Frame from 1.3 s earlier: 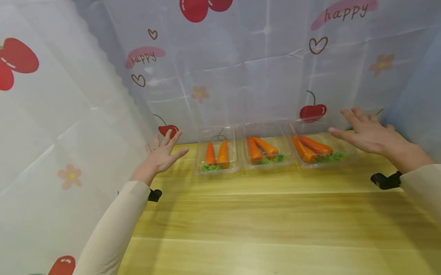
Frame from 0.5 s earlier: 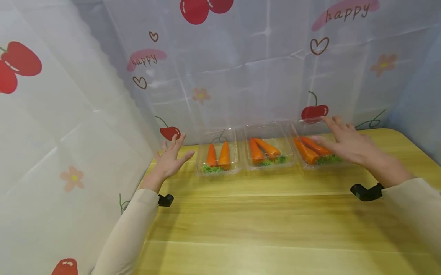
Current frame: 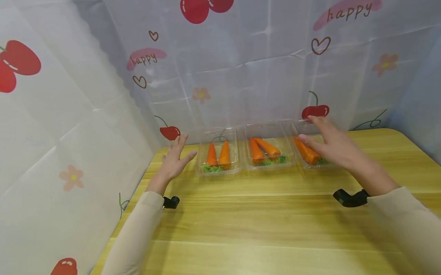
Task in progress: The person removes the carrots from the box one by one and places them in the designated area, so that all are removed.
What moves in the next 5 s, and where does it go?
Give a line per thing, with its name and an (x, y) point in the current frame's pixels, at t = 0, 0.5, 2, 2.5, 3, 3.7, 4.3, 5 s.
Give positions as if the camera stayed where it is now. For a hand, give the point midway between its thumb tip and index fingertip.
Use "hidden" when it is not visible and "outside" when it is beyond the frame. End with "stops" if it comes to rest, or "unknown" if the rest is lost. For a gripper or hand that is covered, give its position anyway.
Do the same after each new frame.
clear plastic clamshell box: (218, 154) (218, 154) (218, 155) (218, 156) (214, 159) (209, 164) (207, 168) (205, 175)
light orange toy carrot: (225, 156) (225, 156) (225, 156) (224, 158) (219, 159) (213, 163) (212, 165) (209, 172)
deep orange toy carrot: (212, 156) (212, 156) (212, 156) (210, 158) (206, 162) (200, 168) (201, 174) (199, 183)
left hand: (193, 143) (194, 143) (203, 148) (202, 151) (199, 156) (193, 164) (189, 173) (176, 178)
right hand: (306, 126) (289, 134) (235, 175) (230, 178) (227, 178) (213, 184) (221, 186) (226, 191)

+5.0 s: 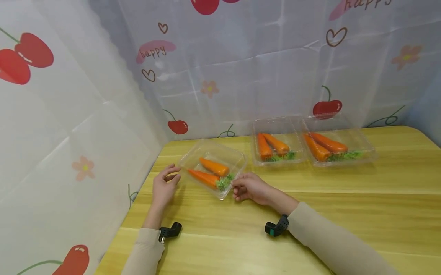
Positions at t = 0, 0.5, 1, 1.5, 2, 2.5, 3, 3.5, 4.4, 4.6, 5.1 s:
light orange toy carrot: (216, 167) (215, 170) (210, 172) stops
deep orange toy carrot: (206, 178) (207, 183) (206, 185) stops
left hand: (183, 172) (177, 178) (175, 186) (173, 190) (172, 190) (173, 189) (173, 188) (168, 175) (171, 147) (174, 143) (180, 140)
right hand: (233, 186) (237, 185) (239, 180) (234, 193) (232, 196) (232, 194) (233, 193) (231, 180) (233, 140) (236, 134) (238, 127)

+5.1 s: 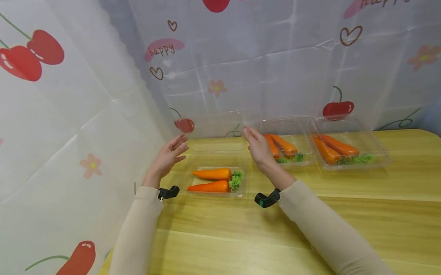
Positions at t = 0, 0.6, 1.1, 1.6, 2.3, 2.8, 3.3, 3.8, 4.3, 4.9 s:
clear plastic clamshell box: (214, 163) (215, 168) (215, 170) (216, 172) stops
light orange toy carrot: (214, 174) (214, 181) stops
deep orange toy carrot: (212, 186) (212, 196) stops
left hand: (187, 139) (189, 144) (190, 145) (192, 147) (194, 152) (185, 156) (179, 174) (179, 184) (181, 193) (182, 194)
right hand: (246, 127) (246, 135) (246, 140) (246, 143) unknown

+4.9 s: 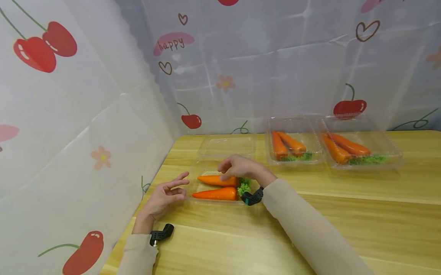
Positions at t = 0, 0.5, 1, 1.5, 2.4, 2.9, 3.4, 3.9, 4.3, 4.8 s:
light orange toy carrot: (220, 180) (219, 181) (220, 179) (222, 168) (238, 158) (255, 156) (277, 157) (297, 155) (315, 152) (336, 149)
right hand: (221, 176) (222, 181) (222, 179) (224, 170) (240, 160) (258, 158) (279, 159) (297, 156) (315, 153) (337, 150)

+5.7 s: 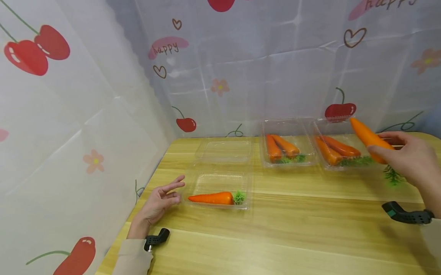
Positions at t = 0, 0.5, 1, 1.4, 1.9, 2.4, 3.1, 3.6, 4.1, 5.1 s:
light orange toy carrot: (371, 140) (392, 140) (398, 153) (395, 159) (395, 159) stops
right hand: (380, 141) (398, 138) (411, 154) (408, 159) (408, 159) unknown

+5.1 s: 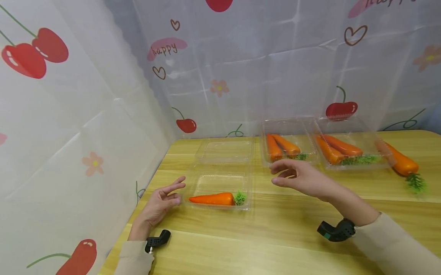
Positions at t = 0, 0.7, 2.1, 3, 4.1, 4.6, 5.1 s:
deep orange toy carrot: (215, 199) (215, 199) (215, 199) (214, 199) (214, 198) (213, 186) (219, 177)
right hand: (273, 175) (254, 176) (218, 186) (215, 195) (218, 196) (220, 187) (227, 179)

